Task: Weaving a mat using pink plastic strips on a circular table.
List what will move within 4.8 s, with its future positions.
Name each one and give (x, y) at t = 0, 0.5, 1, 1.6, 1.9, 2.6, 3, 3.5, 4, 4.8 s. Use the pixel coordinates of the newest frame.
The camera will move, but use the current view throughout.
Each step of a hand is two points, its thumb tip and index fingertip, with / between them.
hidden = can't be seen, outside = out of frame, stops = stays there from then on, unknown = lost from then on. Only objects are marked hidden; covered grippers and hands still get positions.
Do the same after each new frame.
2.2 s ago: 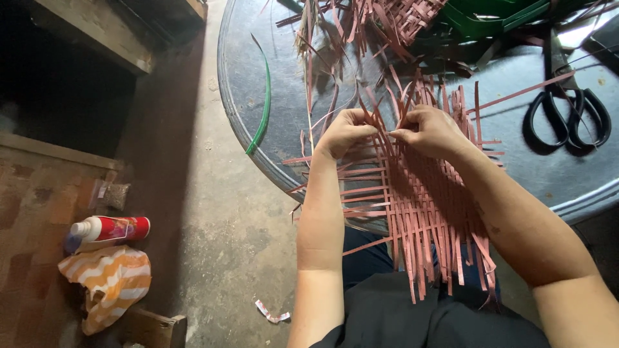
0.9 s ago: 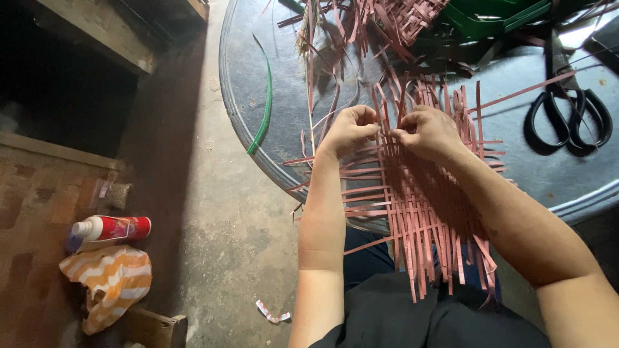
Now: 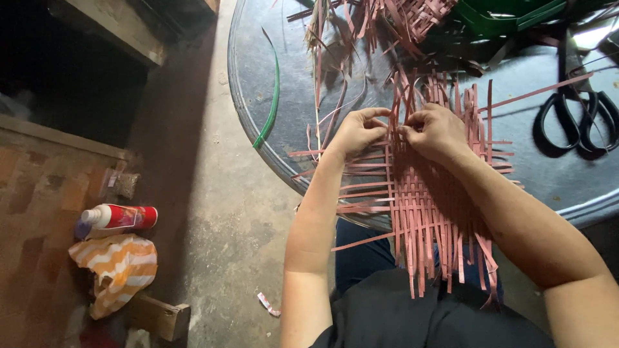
left hand: (385, 132)/(394, 112) (380, 137)/(385, 111) (350, 136)/(361, 134) (386, 139)/(387, 121) (386, 149)/(388, 105) (385, 193)/(382, 150) (392, 191)/(385, 146) (403, 188)/(390, 144) (408, 185)/(393, 144) (380, 137)/(384, 127)
right hand: (403, 131)/(406, 126) (400, 128)/(407, 124) (402, 128)/(410, 123) (403, 126)/(410, 122) (404, 125)/(410, 121) (404, 128)/(409, 123) (404, 127)/(410, 123) (405, 125)/(408, 124) (422, 122)/(426, 111) (444, 128)/(447, 118)

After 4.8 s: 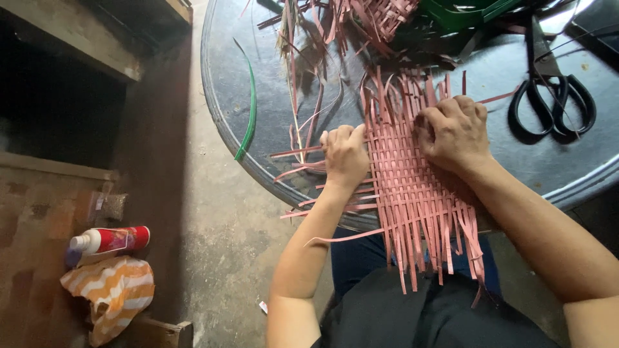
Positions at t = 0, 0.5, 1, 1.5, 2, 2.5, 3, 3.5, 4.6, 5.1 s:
left hand: (361, 140)/(363, 130) (355, 136)/(349, 140) (337, 141)/(330, 140) (396, 150)/(385, 137) (400, 150)/(385, 136) (399, 149)/(384, 140) (396, 147)/(384, 140) (378, 146)/(370, 135) (380, 138)/(370, 133) (381, 141)/(371, 142)
right hand: (422, 127)/(423, 117) (423, 129)/(421, 120) (422, 130)/(421, 118) (420, 134)/(422, 122) (412, 134)/(414, 120) (413, 133)/(419, 124) (413, 136)/(419, 127) (404, 140)/(398, 126) (395, 141)/(397, 130) (395, 141)/(394, 130)

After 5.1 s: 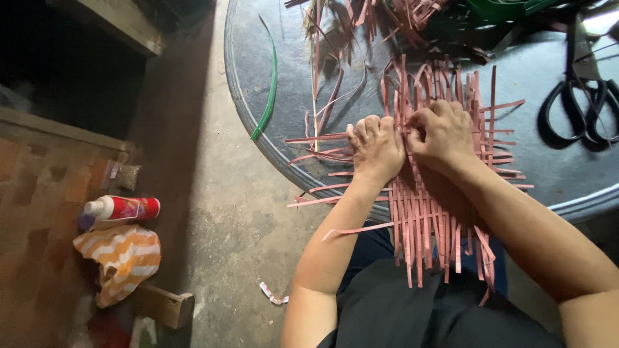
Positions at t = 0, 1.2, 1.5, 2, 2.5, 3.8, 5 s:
left hand: (400, 132)/(389, 132) (411, 138)/(401, 132) (411, 138)/(401, 131) (412, 136)/(403, 129) (412, 137)/(401, 130) (390, 133)/(383, 123) (409, 137)/(401, 134)
right hand: (413, 134)/(414, 123) (422, 140)/(439, 121) (421, 140)/(439, 122) (423, 139)/(438, 121) (424, 140)/(438, 124) (411, 139)/(419, 123) (432, 131)/(452, 108)

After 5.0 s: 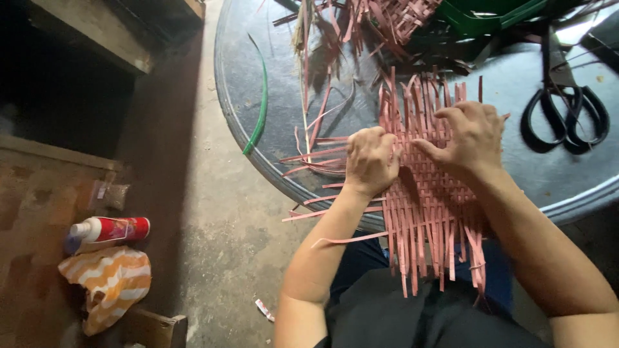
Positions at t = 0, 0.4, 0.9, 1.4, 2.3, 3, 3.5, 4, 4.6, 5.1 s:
left hand: (400, 147)/(392, 144) (401, 145)/(398, 142) (401, 145)/(392, 137) (397, 143)/(390, 142) (420, 150)/(425, 147) (431, 150)/(420, 134) (433, 147)/(418, 135) (434, 146)/(420, 134) (427, 147)/(419, 126) (387, 156)/(369, 131)
right hand: (421, 141)/(439, 118) (418, 156)/(443, 131) (413, 155)/(444, 132) (442, 135)/(456, 117) (477, 134)/(477, 129) (472, 128)/(467, 121) (464, 134)/(468, 125) (465, 134)/(471, 127) (467, 136)/(471, 128) (402, 149)/(403, 131)

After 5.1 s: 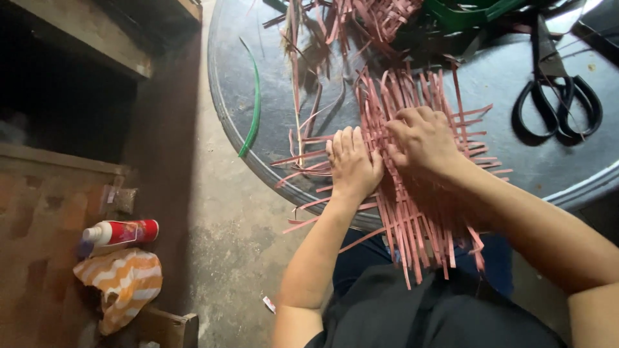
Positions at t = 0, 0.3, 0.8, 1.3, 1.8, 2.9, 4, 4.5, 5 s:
left hand: (377, 154)/(357, 130) (374, 153)/(357, 128) (375, 148)/(359, 139) (375, 148)/(360, 140) (377, 150)/(373, 138) (403, 205)/(406, 183) (381, 226)/(385, 210) (382, 220)/(382, 212) (376, 225)/(375, 220)
right hand: (390, 147)/(390, 129) (386, 145)/(386, 130) (383, 142)/(385, 132) (388, 141)/(388, 122) (396, 142)/(409, 124) (429, 159)/(443, 105) (400, 219)/(394, 211) stops

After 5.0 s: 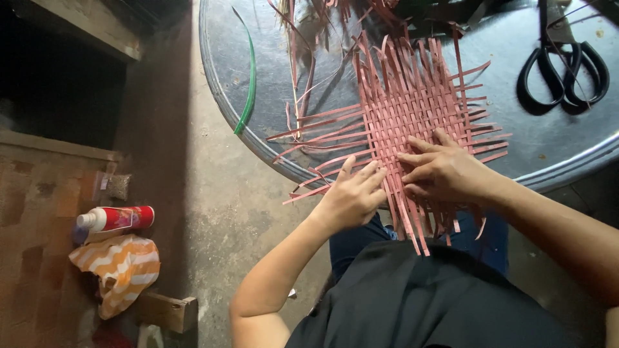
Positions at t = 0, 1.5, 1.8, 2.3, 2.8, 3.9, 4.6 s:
left hand: (380, 200)/(379, 194) (385, 196)/(385, 185) (385, 188)/(385, 177) (378, 186)/(387, 178) (424, 182)/(416, 180) (418, 176)/(419, 180) (437, 176)/(428, 170)
right hand: (405, 192)/(402, 184) (403, 192)/(403, 187) (403, 190)/(402, 186) (431, 172)/(424, 163) (453, 190)/(455, 187) (443, 179)/(445, 180) (480, 188)/(472, 177)

